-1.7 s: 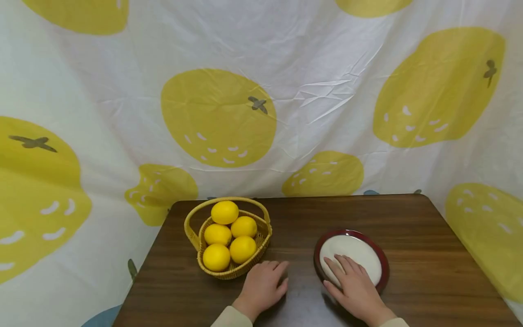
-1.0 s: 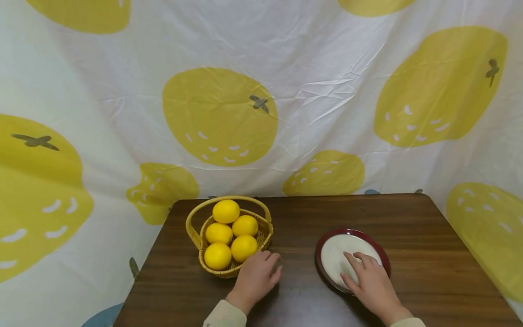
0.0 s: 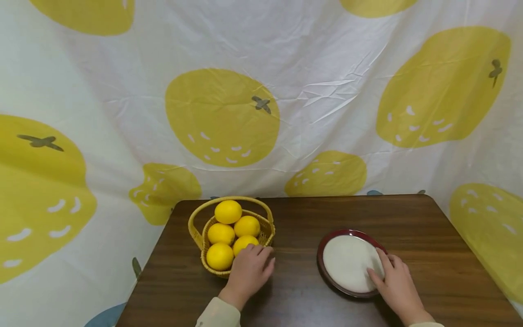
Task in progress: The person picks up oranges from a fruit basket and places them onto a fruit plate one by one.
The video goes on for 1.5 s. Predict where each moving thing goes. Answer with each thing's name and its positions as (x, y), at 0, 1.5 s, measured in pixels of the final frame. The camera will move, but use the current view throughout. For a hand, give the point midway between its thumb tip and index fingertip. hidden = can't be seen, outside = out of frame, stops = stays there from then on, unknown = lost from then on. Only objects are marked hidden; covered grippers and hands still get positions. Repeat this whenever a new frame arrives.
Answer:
left hand: (269, 249) (254, 238)
right hand: (361, 252) (370, 267)

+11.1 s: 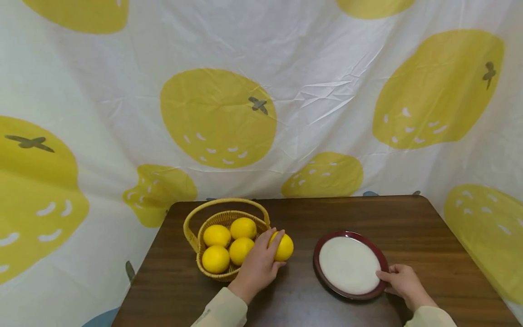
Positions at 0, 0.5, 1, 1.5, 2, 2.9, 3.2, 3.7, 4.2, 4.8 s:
yellow lemon-like citrus fruit: (280, 246) (292, 249) (302, 249) (309, 247) (317, 247) (327, 249) (330, 249) (337, 247) (342, 247) (350, 247)
left hand: (279, 240) (290, 242) (300, 241) (306, 241) (313, 239) (323, 241) (325, 241) (331, 240) (337, 238) (344, 239)

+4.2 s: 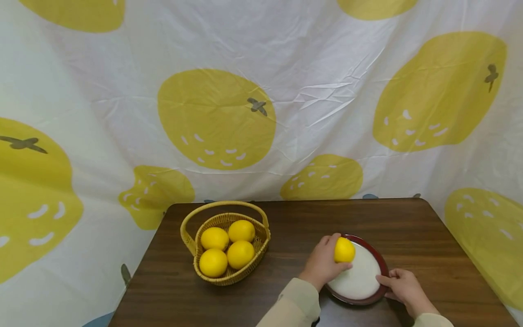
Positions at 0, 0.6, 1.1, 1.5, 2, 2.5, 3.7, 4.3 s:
yellow lemon-like citrus fruit: (342, 251) (349, 250) (355, 250) (356, 251) (358, 251) (361, 252) stops
left hand: (336, 242) (344, 242) (350, 243) (351, 243) (351, 244) (356, 245) (350, 245) (336, 240)

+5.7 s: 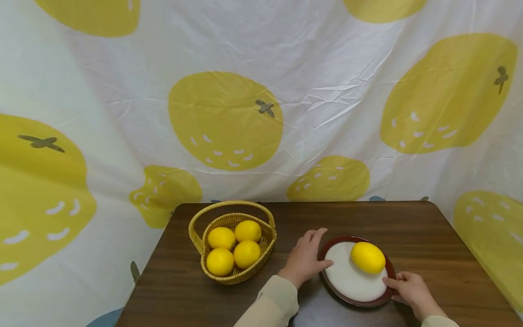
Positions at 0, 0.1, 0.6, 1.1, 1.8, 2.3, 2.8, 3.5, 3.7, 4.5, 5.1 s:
left hand: (321, 238) (319, 239) (311, 238) (301, 238) (287, 241) (274, 241) (267, 241) (258, 241) (256, 241) (252, 244) (250, 246)

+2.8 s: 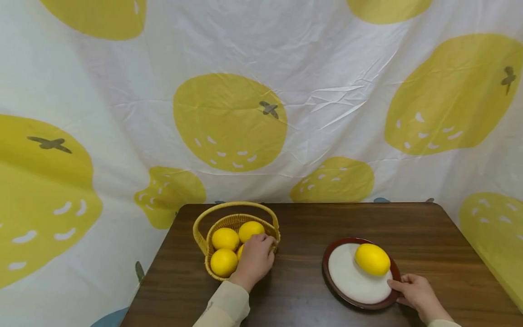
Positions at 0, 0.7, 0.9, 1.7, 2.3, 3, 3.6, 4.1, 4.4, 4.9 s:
yellow lemon-like citrus fruit: (250, 255) (250, 255) (250, 255) (251, 254) (251, 253) (252, 254) (252, 252) (254, 249) (254, 247) (258, 244)
left hand: (271, 241) (261, 242) (259, 242) (256, 245) (254, 247) (255, 245) (254, 245) (255, 242) (256, 240) (259, 238)

